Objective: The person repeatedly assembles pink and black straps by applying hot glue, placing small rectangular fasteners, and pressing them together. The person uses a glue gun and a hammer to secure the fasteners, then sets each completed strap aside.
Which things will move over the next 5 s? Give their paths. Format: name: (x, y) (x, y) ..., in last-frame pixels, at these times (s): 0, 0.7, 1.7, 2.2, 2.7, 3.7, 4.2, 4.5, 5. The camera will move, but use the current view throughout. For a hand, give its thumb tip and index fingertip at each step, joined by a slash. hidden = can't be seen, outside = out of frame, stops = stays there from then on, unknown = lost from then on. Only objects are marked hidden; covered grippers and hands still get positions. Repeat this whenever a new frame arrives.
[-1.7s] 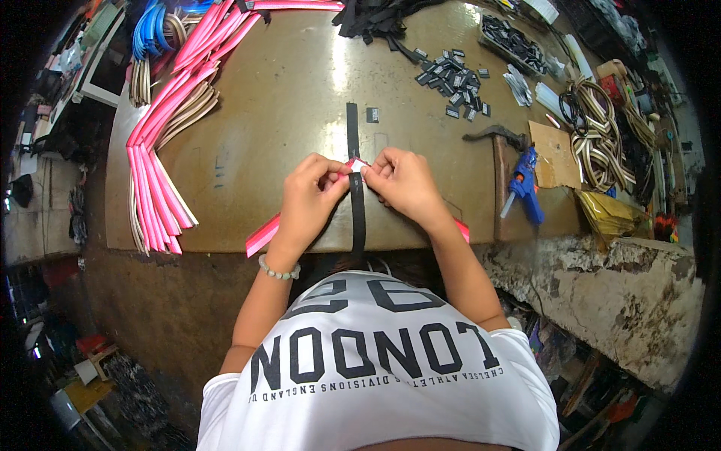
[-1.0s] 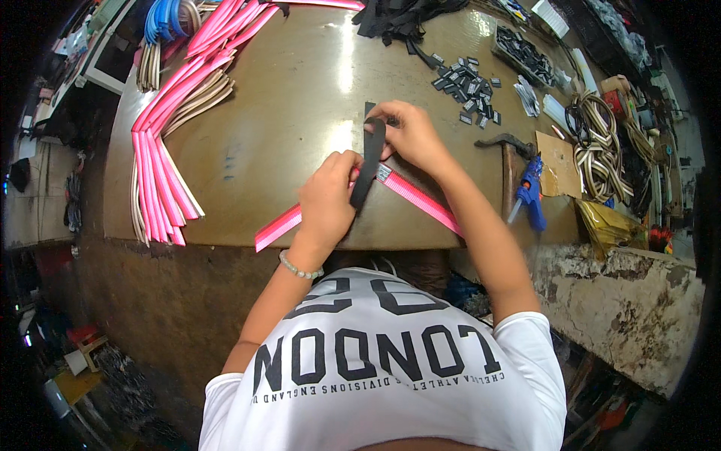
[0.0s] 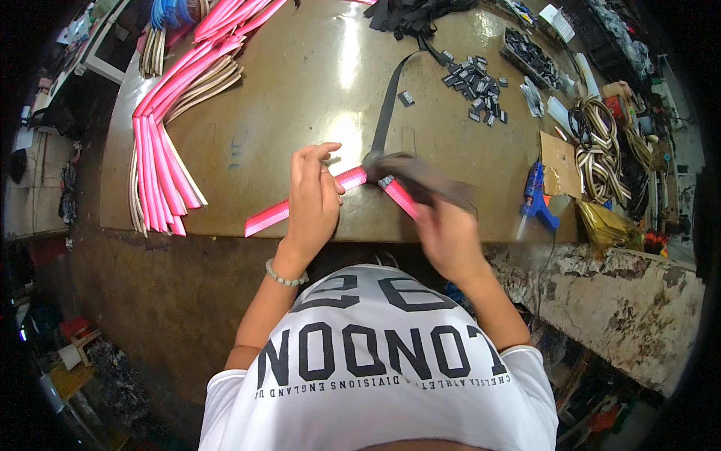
hammer with wooden handle: (426, 186) (463, 152) (465, 158) stops
blue hot glue gun: (535, 192) (535, 192) (575, 187) (577, 192) (576, 190) (582, 189) (582, 189) (577, 188) (540, 128)
pink V-shaped strap: (365, 175) (369, 177) (367, 90) outside outside outside hidden hidden hidden
black webbing strip: (386, 107) (392, 115) (379, 66) outside outside hidden hidden hidden hidden
small black rectangular label: (385, 180) (375, 177) (387, 109) hidden hidden hidden hidden hidden hidden
black webbing strip: hidden hidden hidden hidden hidden (381, 140) (371, 135) (370, 129) (370, 129)
left hand: (325, 170)/(339, 148) (383, 176)/(361, 168) (337, 75)/(340, 69) outside outside (359, 223)/(349, 224) (363, 223)/(366, 194) (366, 221)/(367, 183) (366, 224)/(367, 185)
right hand: (422, 196)/(430, 183) (484, 176)/(489, 157) (566, 201)/(561, 203) (568, 209)/(562, 210) (565, 207)/(561, 208) (392, 63)/(385, 62) (398, 64)/(406, 48) (559, 203)/(568, 214) (531, 153)/(546, 135)

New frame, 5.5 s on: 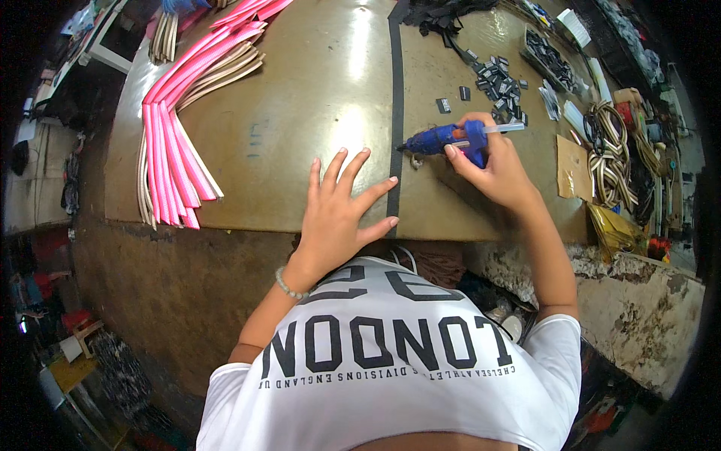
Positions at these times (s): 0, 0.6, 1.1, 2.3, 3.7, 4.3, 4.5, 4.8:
blue hot glue gun: (454, 139) (476, 121) (591, 189) (595, 190) (559, 139) (457, 128) (454, 154) (583, 160)
pink V-shaped strap: hidden (148, 106) (154, 103) (397, 140) stops
left hand: (390, 220)/(392, 182) (395, 221)/(393, 172) (155, 106)/(142, 113) (381, 139)/(374, 137) (382, 144)/(381, 135) stops
right hand: (451, 154)/(463, 123) (480, 137)/(491, 112) (586, 203)/(580, 224) (413, 144)/(414, 137) (549, 154)/(555, 146) (444, 141)/(465, 121) (443, 168)/(463, 143) (572, 162)/(571, 166)

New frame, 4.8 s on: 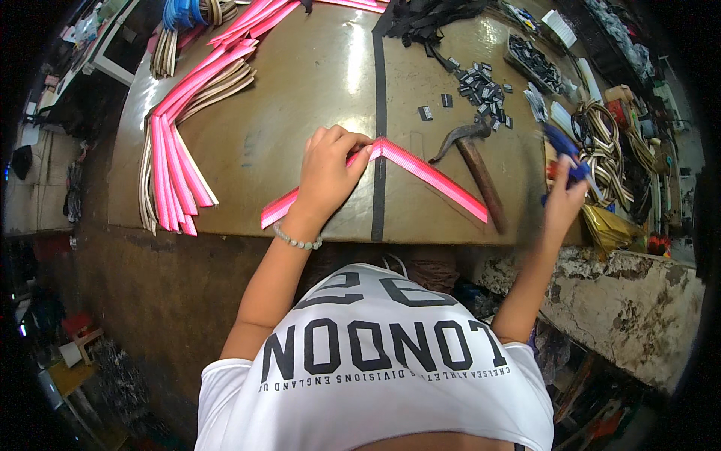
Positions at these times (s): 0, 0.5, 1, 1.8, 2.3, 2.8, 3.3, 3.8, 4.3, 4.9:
blue hot glue gun: (569, 158) (573, 189) stops
black webbing strip: (381, 129) (381, 129) (377, 151) (377, 150) (377, 149) (374, 131) stops
pink V-shaped strap: (381, 147) (380, 157) (376, 173) (372, 175) (372, 173) (372, 178) (373, 179) (372, 179) (373, 179) (379, 179)
small black rectangular label: (425, 113) (425, 113) (395, 168) (381, 176) stops
left hand: (368, 152)/(366, 144) (368, 162)/(364, 157) (364, 178)/(361, 172) (365, 239)/(377, 200) (369, 189)/(364, 177) (375, 183)/(362, 169) (375, 186)/(363, 173) (375, 183)/(376, 166) (374, 183)/(375, 163) (370, 189)/(376, 165)
right hand: (558, 161)/(559, 166) (449, 117)/(455, 119) (402, 164)/(405, 153) (383, 179)/(387, 170) (387, 181)/(390, 170) (369, 155)/(373, 122) (375, 147)/(372, 137) (410, 200)/(390, 178) (410, 204)/(389, 181) (429, 195)/(425, 169)

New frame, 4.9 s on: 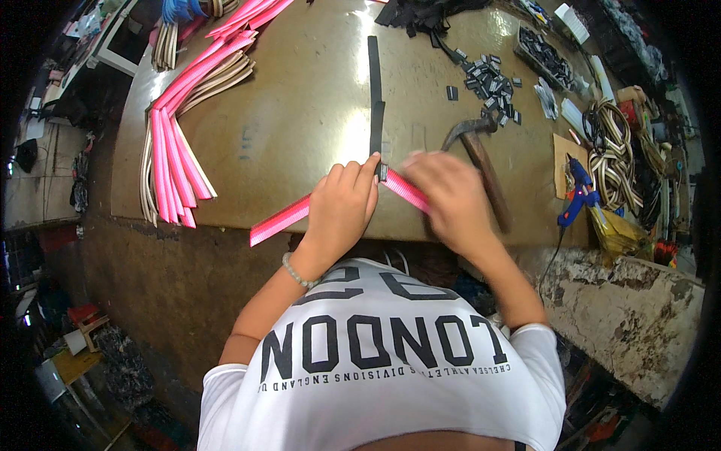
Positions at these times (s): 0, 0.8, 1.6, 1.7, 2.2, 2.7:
hammer with wooden handle: (481, 158) (414, 185) (525, 188) stops
black webbing strip: (376, 122) (375, 120) (397, 101) (385, 87) (375, 109) (387, 165)
pink V-shaped strap: (380, 173) (365, 172) (373, 141) (369, 148) (381, 175) (376, 166)
left hand: (371, 183)/(377, 158) (342, 177)/(353, 159) (385, 182)/(382, 194) (398, 198)/(391, 201) (376, 174)/(370, 170) (370, 165)/(365, 143)
right hand: (432, 191)/(428, 164) (417, 201)/(426, 210) (377, 156)/(370, 161) (374, 157)/(375, 167) (386, 177)/(377, 172) (384, 164)/(375, 128)

